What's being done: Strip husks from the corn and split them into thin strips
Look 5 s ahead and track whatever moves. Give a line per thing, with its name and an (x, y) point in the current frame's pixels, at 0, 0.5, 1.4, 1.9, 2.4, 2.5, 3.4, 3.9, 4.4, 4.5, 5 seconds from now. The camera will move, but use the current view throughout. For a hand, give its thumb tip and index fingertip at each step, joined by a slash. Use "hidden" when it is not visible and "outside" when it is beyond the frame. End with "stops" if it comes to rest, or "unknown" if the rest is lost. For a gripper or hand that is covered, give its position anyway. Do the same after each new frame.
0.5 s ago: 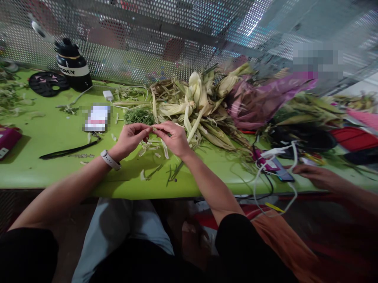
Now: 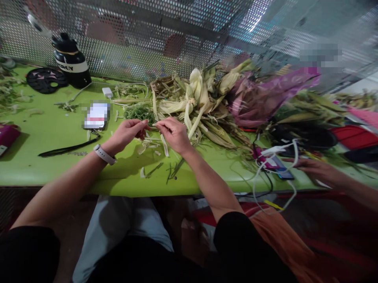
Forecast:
thin green husk strip: (152, 125) (160, 121) hidden hidden hidden hidden hidden hidden hidden hidden hidden
short pale husk piece: (151, 141) (150, 144) (151, 125) (151, 124) (151, 126) (151, 125) (151, 126) (151, 126) (153, 123) stops
left hand: (147, 122)/(147, 131) (151, 149)/(153, 141) (149, 123)/(155, 126) (151, 124)/(152, 124) (150, 126)/(151, 126) (150, 127)/(152, 126) (151, 130)/(153, 126) (152, 130)/(153, 126) (152, 129)/(154, 124) (152, 129)/(154, 124) (155, 127)/(155, 127)

